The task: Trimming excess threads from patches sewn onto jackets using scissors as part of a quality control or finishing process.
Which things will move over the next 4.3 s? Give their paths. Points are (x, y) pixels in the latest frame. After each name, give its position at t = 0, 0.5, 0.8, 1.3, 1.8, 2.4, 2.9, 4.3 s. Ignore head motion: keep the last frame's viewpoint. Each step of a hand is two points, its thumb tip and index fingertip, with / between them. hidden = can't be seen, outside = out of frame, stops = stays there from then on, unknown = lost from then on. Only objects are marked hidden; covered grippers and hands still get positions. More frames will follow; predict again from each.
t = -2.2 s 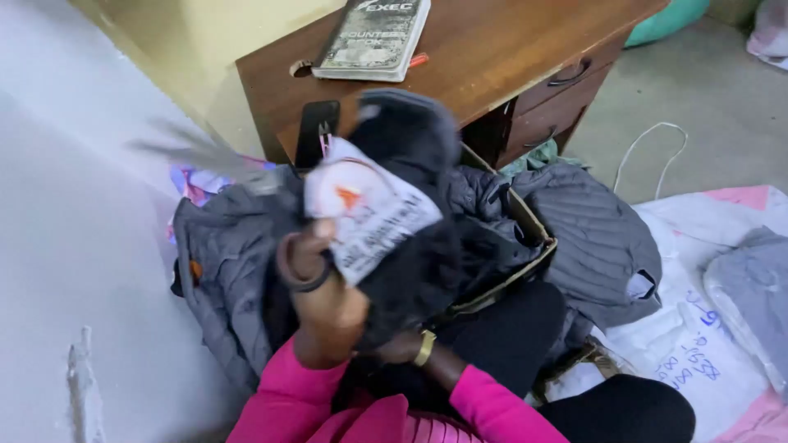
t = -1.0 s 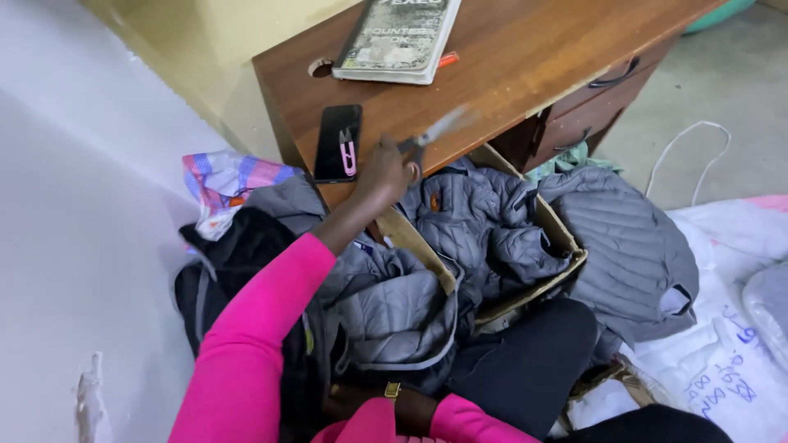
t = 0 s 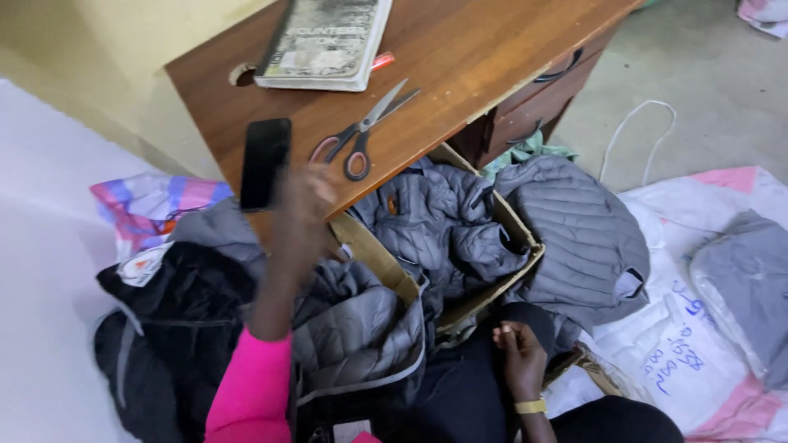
small pink thread snips: (383, 213) (410, 230) (428, 218) (470, 284) (539, 394) (541, 376) hidden outside
grey puffer jacket with orange patch: (437, 225) (456, 230) (460, 231) (510, 392) (535, 407) (530, 410) outside (563, 423)
left hand: (320, 191)/(329, 181) (415, 239)/(410, 224) (424, 221)/(425, 216) outside (545, 419)/(525, 410) (560, 405)/(564, 417) outside outside
right hand: (508, 329)/(502, 327) (513, 338)/(508, 335) (510, 330)/(504, 329) (607, 439)/(587, 425) outside outside outside outside

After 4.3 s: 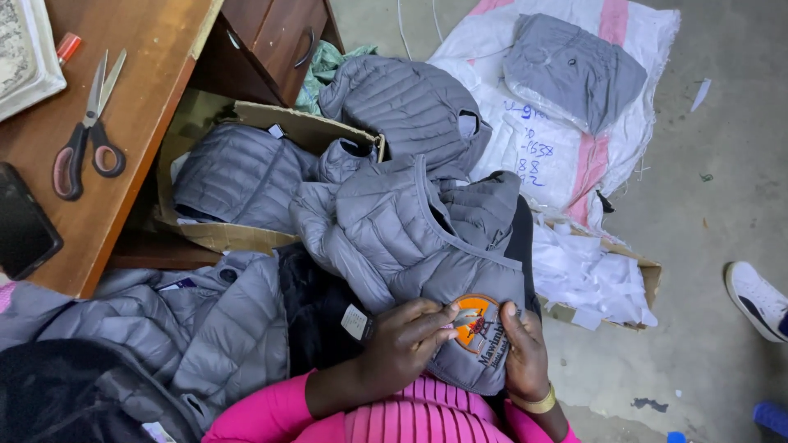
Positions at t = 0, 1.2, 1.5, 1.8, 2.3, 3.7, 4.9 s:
small pink thread snips: (456, 321) (414, 289) (430, 302) (454, 321) (454, 317) (451, 319) (460, 321)
left hand: (451, 332)/(455, 314) (436, 298)/(433, 301) (447, 327)/(440, 281) (441, 329)/(453, 307) (449, 328)/(455, 304) (447, 329)/(454, 303) (448, 333)/(456, 322)
right hand: (509, 305)/(475, 309) (490, 311)/(471, 331) (501, 309)/(475, 316) (503, 308)/(477, 301) stops

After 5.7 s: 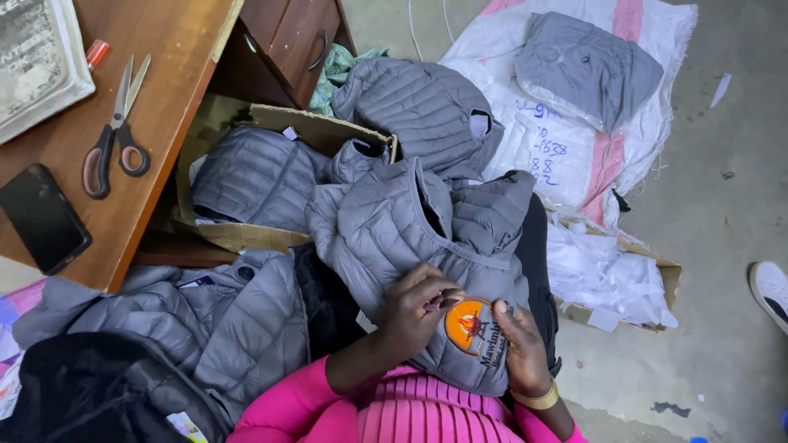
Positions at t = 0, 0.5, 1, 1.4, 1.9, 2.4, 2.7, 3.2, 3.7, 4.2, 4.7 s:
small pink thread snips: (441, 303) (419, 301) (453, 320) (451, 309) (426, 294) (457, 317) (456, 310) (450, 313) (449, 309) (444, 302) (460, 309)
grey puffer jacket with orange patch: (421, 258) (427, 257) (427, 259) (431, 257) (427, 255) (431, 253) (433, 253) (435, 250) (436, 252) (422, 248) (428, 249)
left hand: (451, 302)/(459, 290) (451, 312)/(444, 316) (464, 318)/(473, 300) (453, 307)/(458, 306) (447, 306)/(440, 265) (454, 328)/(460, 303) (454, 322)/(460, 300) (458, 314)/(464, 297) (482, 329)/(463, 296) (457, 298)/(458, 298) (450, 306)/(466, 294)
right hand: (499, 306)/(478, 308) (500, 303)/(478, 301) (491, 309)/(470, 307) (491, 309)/(467, 303) (500, 306)/(479, 300) (511, 305)/(490, 302) (509, 309)/(492, 301) (510, 307)/(491, 299) (499, 310)/(480, 303) (508, 310)/(485, 307) (507, 311)/(489, 295)

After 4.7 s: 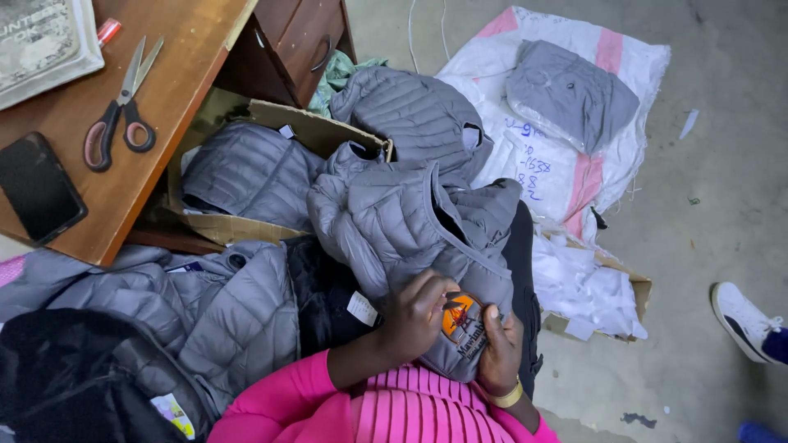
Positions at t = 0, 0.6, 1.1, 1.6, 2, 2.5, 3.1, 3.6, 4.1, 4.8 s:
small pink thread snips: (448, 304) (427, 299) (457, 313) (461, 314) (461, 314) (459, 312) (461, 317) (455, 308) stops
left hand: (438, 301)/(454, 289) (439, 301)/(441, 261) (455, 323)/(460, 299) (457, 323)/(466, 301) (458, 324)/(467, 299) (456, 319)/(464, 304) (457, 331)/(461, 308) (444, 317)/(456, 301) stops
right hand: (492, 309)/(476, 294) (520, 301)/(493, 285) (521, 303)/(492, 293) (521, 305)/(496, 298) (523, 305)/(497, 294) (519, 306)/(495, 302) (523, 303)/(495, 294) (517, 304)/(492, 306) (515, 304)/(487, 296) (515, 306)/(488, 301)

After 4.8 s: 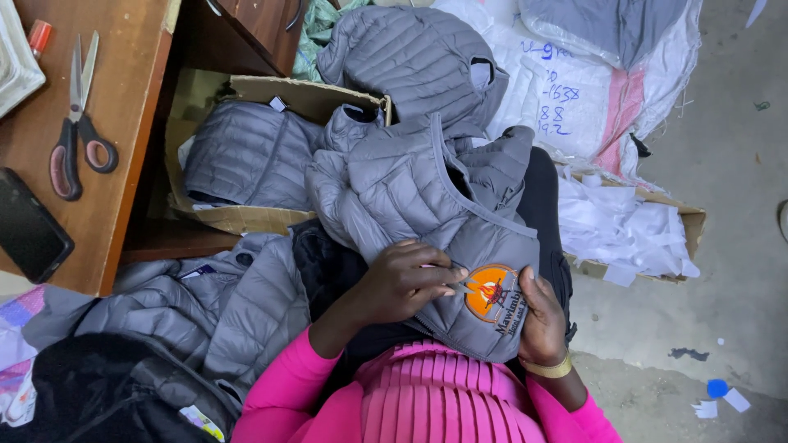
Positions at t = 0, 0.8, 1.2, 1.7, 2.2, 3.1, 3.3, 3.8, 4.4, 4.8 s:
small pink thread snips: (457, 284) (455, 284) (452, 280) (452, 277) (461, 280) (471, 293) (472, 292) (468, 290) (473, 291) (475, 299)
left hand: (447, 291)/(459, 277) (443, 298)/(457, 281) (444, 292)/(458, 279) (452, 283)/(453, 282) (457, 285)/(463, 281) (461, 307)/(469, 289) (466, 304)/(472, 282) (463, 300)/(466, 283) (468, 301)/(473, 280) (468, 309)/(478, 290)
right hand: (528, 271)/(497, 268) (530, 269)/(497, 263) (527, 268)/(499, 270) (524, 273)/(501, 271) (527, 280)/(505, 277) (533, 273)/(507, 264) (534, 272)/(505, 267) (533, 269)/(507, 260) (532, 274)/(509, 282) (525, 273)/(508, 269)

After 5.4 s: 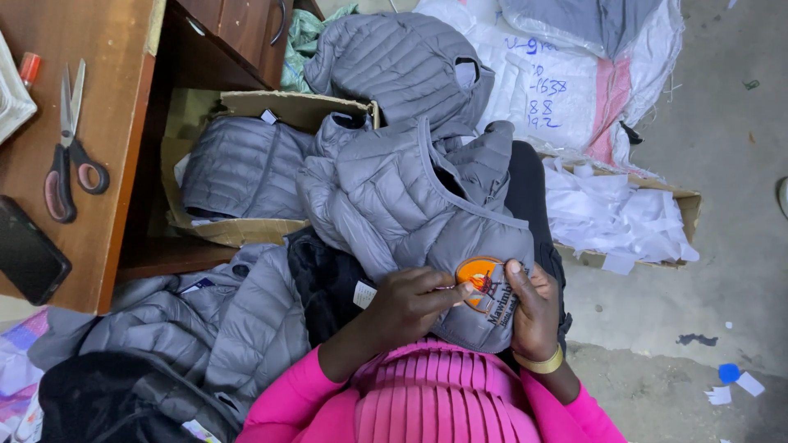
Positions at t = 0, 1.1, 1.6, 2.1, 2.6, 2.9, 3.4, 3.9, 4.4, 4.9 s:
left hand: (457, 298)/(467, 294) (461, 302)/(466, 291) (449, 295)/(459, 296) (449, 289)/(457, 280) (452, 285)/(462, 280) (454, 294)/(460, 280) (457, 299)/(462, 289) (464, 304)/(467, 295) (461, 301)/(468, 289) (461, 304)/(469, 283)

